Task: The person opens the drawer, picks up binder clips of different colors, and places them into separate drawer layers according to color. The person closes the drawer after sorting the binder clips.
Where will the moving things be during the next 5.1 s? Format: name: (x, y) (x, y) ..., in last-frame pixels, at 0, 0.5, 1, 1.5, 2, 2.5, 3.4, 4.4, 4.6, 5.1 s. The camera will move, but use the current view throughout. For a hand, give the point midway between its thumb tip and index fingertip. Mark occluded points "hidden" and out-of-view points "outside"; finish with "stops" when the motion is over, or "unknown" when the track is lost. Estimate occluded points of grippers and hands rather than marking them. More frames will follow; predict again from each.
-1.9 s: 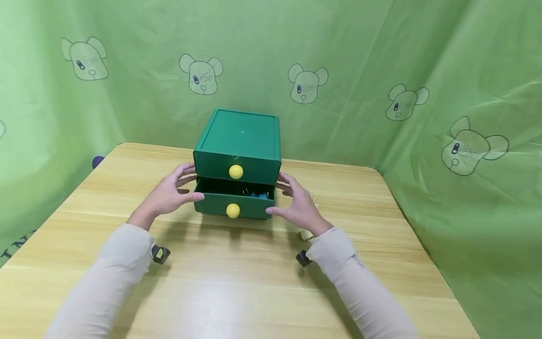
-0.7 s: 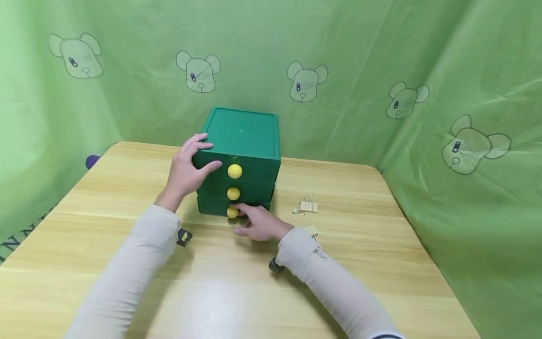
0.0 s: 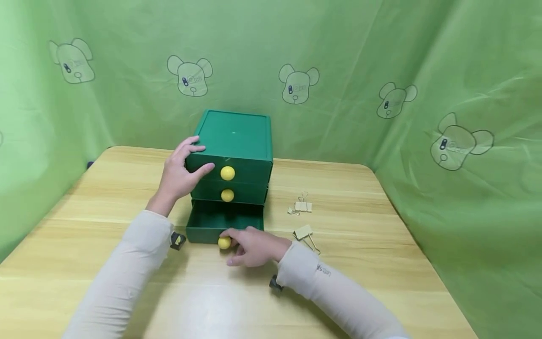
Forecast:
green bottom drawer with yellow knob: (225, 232) (224, 240) (217, 246) stops
large yellow binder clip: (303, 232) (303, 232) (303, 232) (303, 232) (300, 234) (297, 236) (295, 235) (289, 232) (287, 230) (283, 228)
right hand: (237, 249) (236, 263) (231, 276) (258, 251) (295, 228) (307, 233) (304, 233) (298, 230) (296, 229) (292, 227)

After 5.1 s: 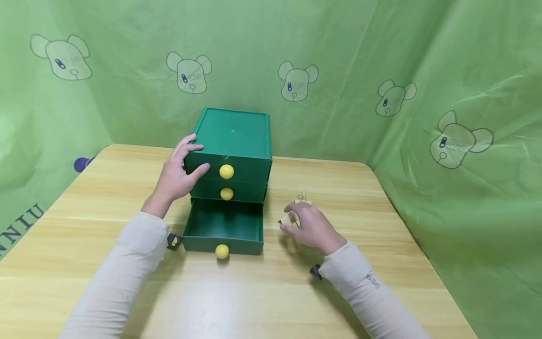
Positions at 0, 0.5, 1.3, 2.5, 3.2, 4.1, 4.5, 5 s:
large yellow binder clip: (286, 220) (282, 218) (273, 215) (256, 215) (247, 215) (234, 228) stops
right hand: (295, 218) (291, 216) (281, 214) (265, 214) (255, 216) (252, 213) (265, 207) (291, 199)

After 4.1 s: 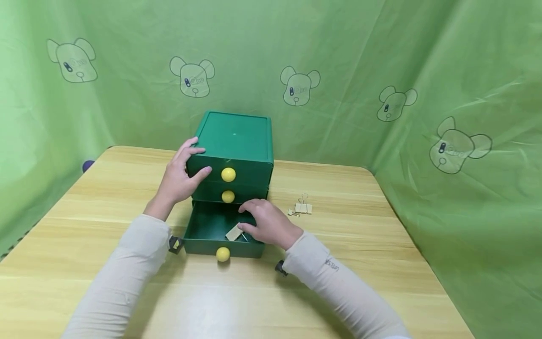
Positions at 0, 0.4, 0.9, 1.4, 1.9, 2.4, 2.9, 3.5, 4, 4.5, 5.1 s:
medium yellow binder clip: (303, 208) (303, 208) (303, 208) (303, 208) (300, 206) (300, 210) (301, 209) (299, 207) (297, 207) (293, 207) (290, 207)
right hand: (253, 218) (266, 212) (292, 203) (309, 205) (311, 207) (311, 212) (312, 210) (311, 208) (309, 209) (305, 208) (303, 208)

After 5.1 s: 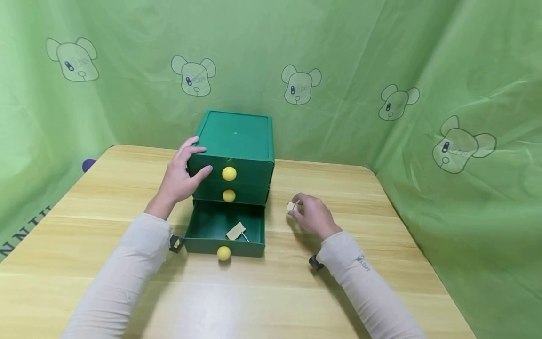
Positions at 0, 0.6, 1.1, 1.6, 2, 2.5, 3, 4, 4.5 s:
medium yellow binder clip: (291, 206) (290, 207) (287, 209) (284, 212) (282, 213) (280, 214) (276, 216) (268, 219) (261, 219)
right hand: (304, 207) (302, 208) (300, 210) (297, 212) (295, 213) (292, 215) (289, 216) (281, 219) (275, 219)

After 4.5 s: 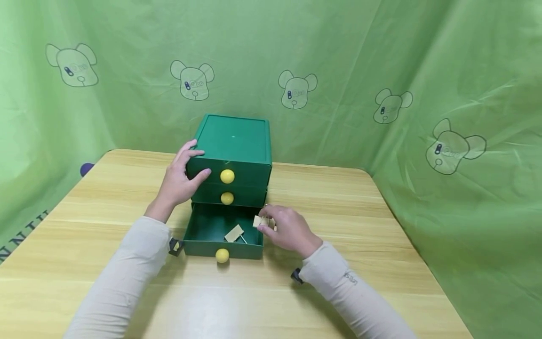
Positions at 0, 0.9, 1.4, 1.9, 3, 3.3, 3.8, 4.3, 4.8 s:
medium yellow binder clip: (259, 221) (249, 227) (248, 241) stops
small yellow binder clip: hidden (290, 215) (290, 215) (290, 215) (290, 215) (290, 215) (290, 217) (296, 229) (297, 230)
right hand: (273, 221) (261, 227) (268, 223) (290, 226) (306, 241) (305, 230) (304, 229) (305, 234) (306, 233)

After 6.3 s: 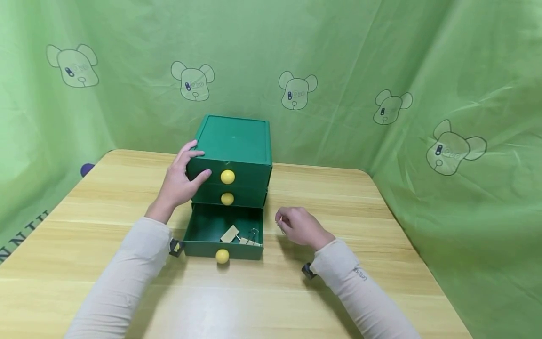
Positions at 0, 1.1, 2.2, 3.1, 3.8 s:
green bottom drawer with yellow knob: (224, 244) (224, 244) (224, 244) (224, 239) (227, 215)
small yellow binder clip: (280, 219) (271, 215) (245, 239) hidden hidden
left hand: (221, 162) (221, 162) (211, 164) (206, 214) (208, 208)
right hand: (291, 221) (281, 218) (272, 215) (275, 221) (275, 214)

